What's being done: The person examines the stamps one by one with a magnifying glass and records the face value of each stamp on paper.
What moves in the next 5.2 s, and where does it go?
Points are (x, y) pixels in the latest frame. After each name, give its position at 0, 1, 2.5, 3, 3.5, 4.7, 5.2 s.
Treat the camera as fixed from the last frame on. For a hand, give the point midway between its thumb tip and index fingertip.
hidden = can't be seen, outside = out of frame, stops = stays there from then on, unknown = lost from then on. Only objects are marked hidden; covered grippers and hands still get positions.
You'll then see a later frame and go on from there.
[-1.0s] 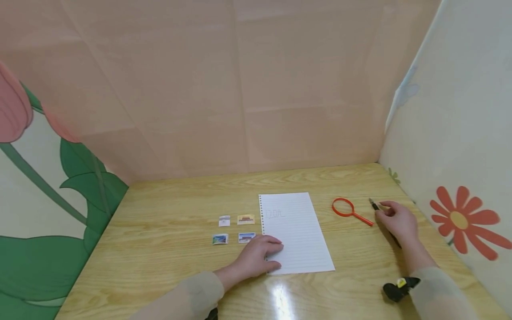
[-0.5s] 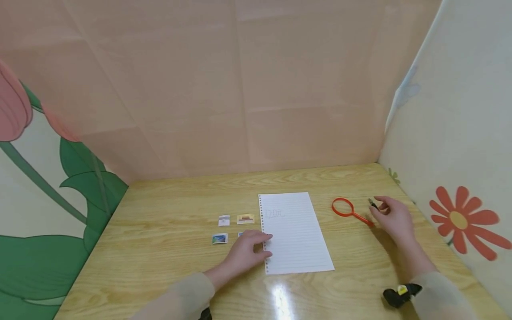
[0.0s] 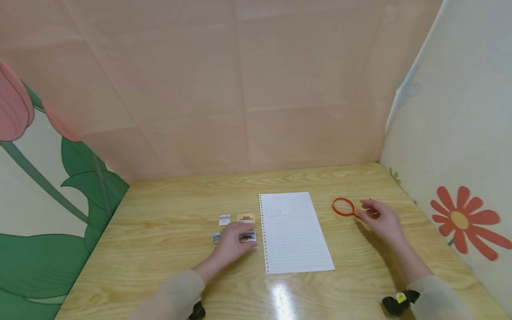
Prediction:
red magnifying glass: (353, 212) (353, 213) (331, 214) (292, 220) (260, 232) (257, 233) (265, 231)
left hand: (265, 235) (257, 237) (254, 237) stops
right hand: (370, 207) (365, 214) (344, 216) (305, 222) (273, 232) (269, 234) (277, 232)

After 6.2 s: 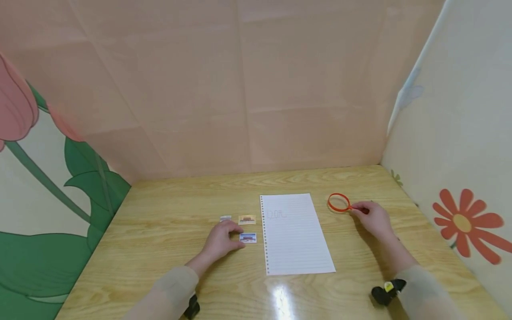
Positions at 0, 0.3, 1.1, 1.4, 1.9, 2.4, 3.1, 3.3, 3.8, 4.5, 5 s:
black pen: (387, 226) (387, 226) (387, 226) (387, 226) (387, 226) (387, 226) (390, 227) (391, 227) (392, 227) (386, 228) (377, 229)
right hand: (361, 209) (361, 209) (367, 205) (376, 205) (386, 206) (387, 210) (387, 212) (388, 212) (388, 213) (374, 210) (363, 210)

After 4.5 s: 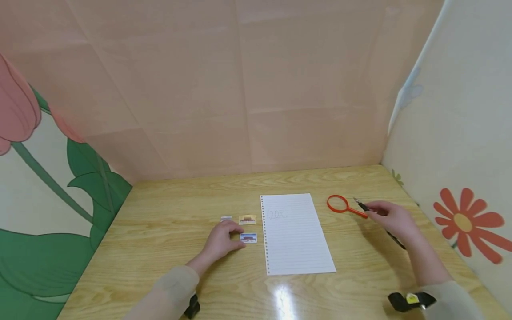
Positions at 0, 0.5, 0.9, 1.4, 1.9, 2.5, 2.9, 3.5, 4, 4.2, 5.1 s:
black pen: (380, 225) (369, 226) (355, 229) (351, 221) (339, 210) (327, 203) (320, 202) stops
left hand: (254, 238) (254, 236) (271, 238) (292, 245) (295, 253) stops
right hand: (374, 210) (363, 210) (351, 213) (341, 211) (328, 206) (317, 206) (311, 207) (309, 208) (309, 209) (308, 212) (312, 208)

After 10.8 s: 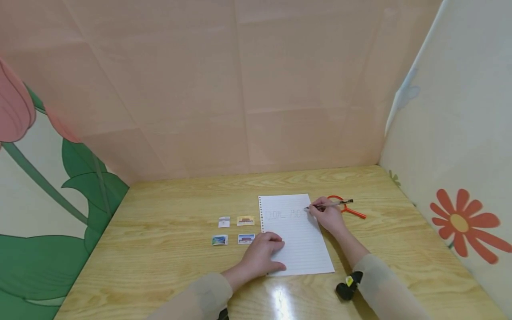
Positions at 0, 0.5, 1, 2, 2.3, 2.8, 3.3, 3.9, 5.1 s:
black pen: (329, 204) (329, 207) (330, 207) (332, 210) (331, 208) (330, 209) (334, 208) (338, 218) (342, 223)
right hand: (321, 208) (324, 210) (323, 211) (326, 215) (323, 212) (322, 213) (323, 211) (326, 209) (341, 208)

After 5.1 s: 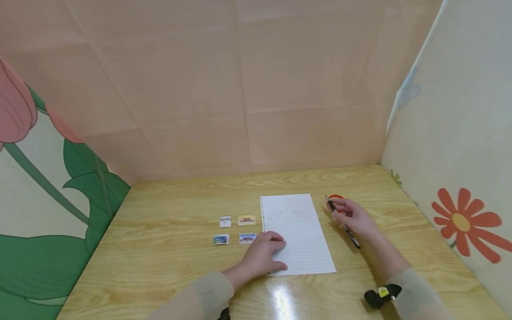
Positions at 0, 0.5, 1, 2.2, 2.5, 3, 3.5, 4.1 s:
black pen: (343, 222) (373, 217) (380, 216) (378, 214) (380, 212) (381, 219) stops
right hand: (342, 207) (373, 202) (382, 204) (384, 210) (386, 210) (385, 207) (368, 203) (359, 207)

